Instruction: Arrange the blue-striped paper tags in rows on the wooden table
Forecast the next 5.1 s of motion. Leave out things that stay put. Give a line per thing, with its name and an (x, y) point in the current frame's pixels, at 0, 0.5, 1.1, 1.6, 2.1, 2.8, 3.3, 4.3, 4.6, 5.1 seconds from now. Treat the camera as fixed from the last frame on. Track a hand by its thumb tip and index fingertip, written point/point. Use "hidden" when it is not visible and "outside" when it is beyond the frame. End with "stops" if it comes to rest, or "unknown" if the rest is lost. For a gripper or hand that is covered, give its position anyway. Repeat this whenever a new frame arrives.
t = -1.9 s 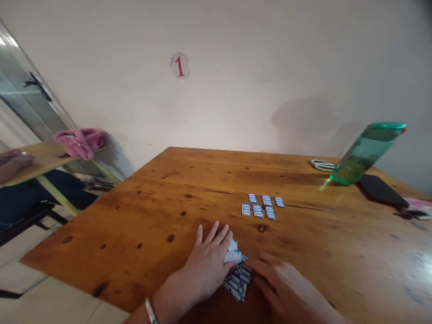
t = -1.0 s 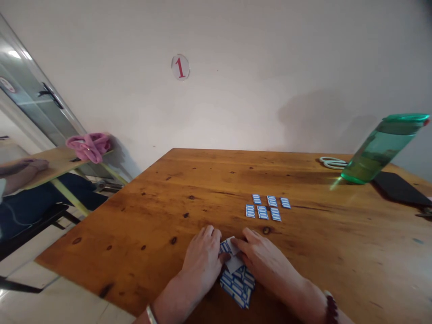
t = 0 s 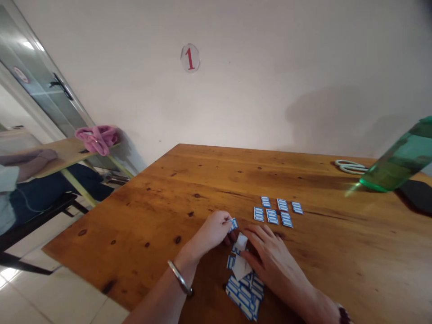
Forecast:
small stack of blue-striped paper tags: (233, 224) (227, 210) (230, 212) (230, 211) (228, 216) (241, 221) (252, 228) (259, 231) (259, 232) (239, 213)
blue-striped paper tag: (242, 242) (248, 240) (256, 237) (262, 255) (264, 256) stops
blue-striped paper tag: hidden (241, 245) (241, 245) (241, 245) (240, 246) (261, 233) (257, 233) (260, 233) (259, 233) hidden
left hand: (233, 225)/(236, 232) (220, 201)/(232, 209) (219, 201)/(235, 209) (232, 212)/(234, 210) (223, 205)/(232, 207) (245, 219)/(242, 218) (258, 227)/(258, 229) (267, 230)/(267, 233) (266, 231)/(267, 234) (241, 213)/(240, 213)
right hand: (244, 250)/(239, 237) (243, 247)/(237, 240) (261, 228)/(258, 238) (258, 238)/(255, 245) (247, 246)/(244, 247) (260, 233)/(261, 238) (259, 230)/(262, 241) (261, 229)/(268, 240) (260, 229)/(266, 240) (253, 258)/(242, 252)

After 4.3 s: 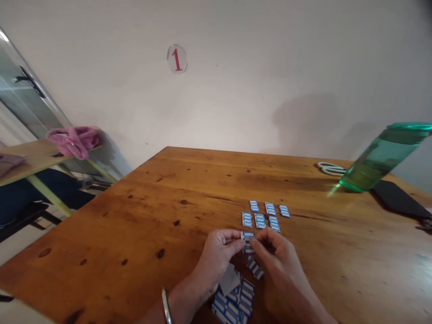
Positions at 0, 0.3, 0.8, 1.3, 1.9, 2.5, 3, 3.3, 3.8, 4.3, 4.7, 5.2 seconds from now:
small stack of blue-striped paper tags: (247, 240) (247, 242) (226, 222) (222, 222) (223, 222) (227, 225) (231, 231) (230, 236) (233, 239) (229, 232) (227, 230) (226, 230)
blue-striped paper tags with white backs: (229, 280) (229, 280) (229, 280) (227, 279) (226, 270) (244, 244) (247, 243) (246, 246) (246, 248) (238, 253) (230, 255) (230, 255)
left hand: (254, 240)/(255, 242) (254, 241)/(255, 242) (228, 222)/(227, 221) (224, 220)/(223, 220) (225, 221)/(223, 222) (228, 224)/(227, 225) (233, 230)/(229, 231) (230, 234)/(228, 234) (233, 238)/(232, 237) (230, 232)/(228, 233) stops
right hand: (249, 238)/(256, 249) (248, 238)/(255, 249) (241, 270)/(229, 264) (236, 283)/(225, 278) (233, 268)/(227, 279) (243, 243)/(245, 247) (247, 236)/(246, 248) (246, 239)/(250, 250) (246, 239)/(247, 250) (239, 245)/(237, 253) (239, 261)/(231, 263) (239, 272)/(227, 266)

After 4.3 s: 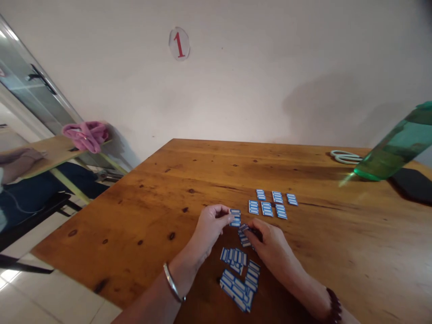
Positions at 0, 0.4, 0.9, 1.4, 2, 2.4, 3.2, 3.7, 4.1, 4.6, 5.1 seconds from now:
small stack of blue-striped paper tags: (236, 218) (233, 216) (233, 215) (232, 215) (231, 213) (230, 212) (231, 216) (233, 234) (230, 236) stops
bunch of blue-striped paper tags: hidden hidden hidden hidden hidden hidden hidden hidden (253, 236) (247, 226) (231, 215)
left hand: (237, 218)/(234, 218) (235, 215)/(233, 216) (235, 215)/(233, 216) (234, 215)/(232, 216) (232, 212)/(230, 214) (232, 212)/(230, 215) (231, 216)/(231, 217) (229, 230)/(235, 230) (235, 214)/(238, 219) (254, 227)/(247, 227) (236, 210)/(230, 209)
right hand: (245, 230)/(244, 237) (245, 244)/(237, 246) (245, 254)/(234, 249) (242, 255)/(238, 259) (263, 228)/(257, 233) (257, 238)/(251, 244) (245, 264)/(237, 262) (242, 263)/(238, 269) (246, 239)/(246, 231) (247, 228)/(249, 226) (262, 241)/(264, 248)

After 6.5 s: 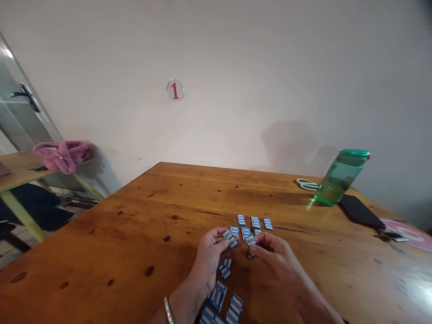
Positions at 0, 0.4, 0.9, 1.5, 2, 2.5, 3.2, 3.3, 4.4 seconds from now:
blue-striped paper tag: (250, 242) (246, 248) (244, 249) hidden hidden hidden hidden hidden hidden
bunch of blue-striped paper tags: (231, 238) (235, 245) (242, 249) (243, 250) (237, 244) (217, 228) (218, 230) (217, 229) (238, 248)
left hand: (236, 239)/(233, 235) (240, 243)/(238, 242) (246, 246)/(249, 244) (247, 248)/(251, 245) (240, 241)/(241, 240) (219, 226)/(218, 225) (220, 226)/(219, 226) (219, 226)/(218, 225) (239, 243)/(241, 242)
right hand: (249, 245)/(252, 248) (245, 245)/(245, 252) (245, 245)/(252, 255) (244, 248)/(252, 258) (241, 249)/(244, 257) (230, 261)/(227, 262) (229, 259)/(226, 265) (230, 256)/(227, 263) (240, 246)/(244, 251)

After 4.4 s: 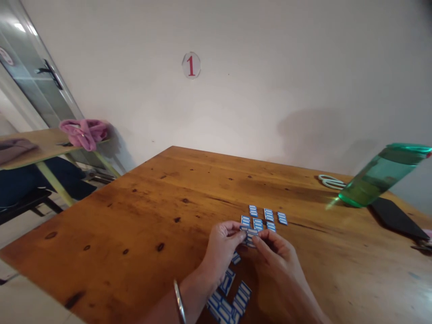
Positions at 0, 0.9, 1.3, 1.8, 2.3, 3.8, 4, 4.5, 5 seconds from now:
blue-striped paper tags with white backs: (236, 258) (236, 258) (236, 258) (236, 258) (236, 258) (243, 246) (243, 245) (240, 245) (251, 239)
bunch of blue-striped paper tags: (249, 238) (251, 239) (251, 240) (252, 240) (228, 214) (231, 218) (231, 218) (231, 219) (236, 223)
left hand: (251, 234)/(253, 233) (254, 237)/(251, 238) (256, 236)/(252, 238) (258, 238)/(256, 238) (230, 212)/(228, 213) (234, 217)/(231, 218) (234, 216)/(232, 217) (236, 217)/(233, 219) (240, 221)/(238, 222)
right hand: (252, 237)/(255, 242) (252, 236)/(257, 245) (252, 237)/(256, 242) (252, 236)/(256, 242) (250, 257)/(228, 249) (246, 250)/(246, 251) (249, 249)/(247, 248) (252, 247)/(247, 246) (251, 242)/(250, 234)

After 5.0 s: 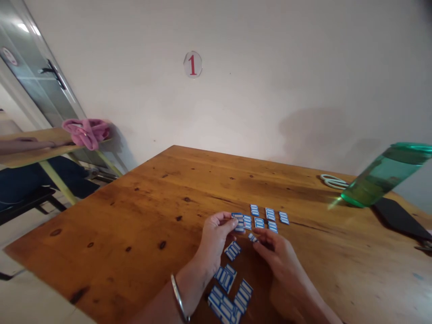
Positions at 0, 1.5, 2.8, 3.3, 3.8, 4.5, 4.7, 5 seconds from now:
bunch of blue-striped paper tags: (238, 222) (252, 235) (259, 238) (264, 243) (266, 248) (263, 247) stops
left hand: (242, 220)/(240, 221) (252, 232)/(252, 235) (263, 237)/(257, 238) (264, 238)/(260, 241) (266, 242)/(261, 246) (263, 241)/(254, 239) (264, 240)/(261, 243) (264, 237)/(260, 243)
right hand: (253, 241)/(251, 234) (255, 236)/(260, 243) (261, 234)/(260, 239) (266, 240)/(264, 239) (269, 242)/(264, 243) stops

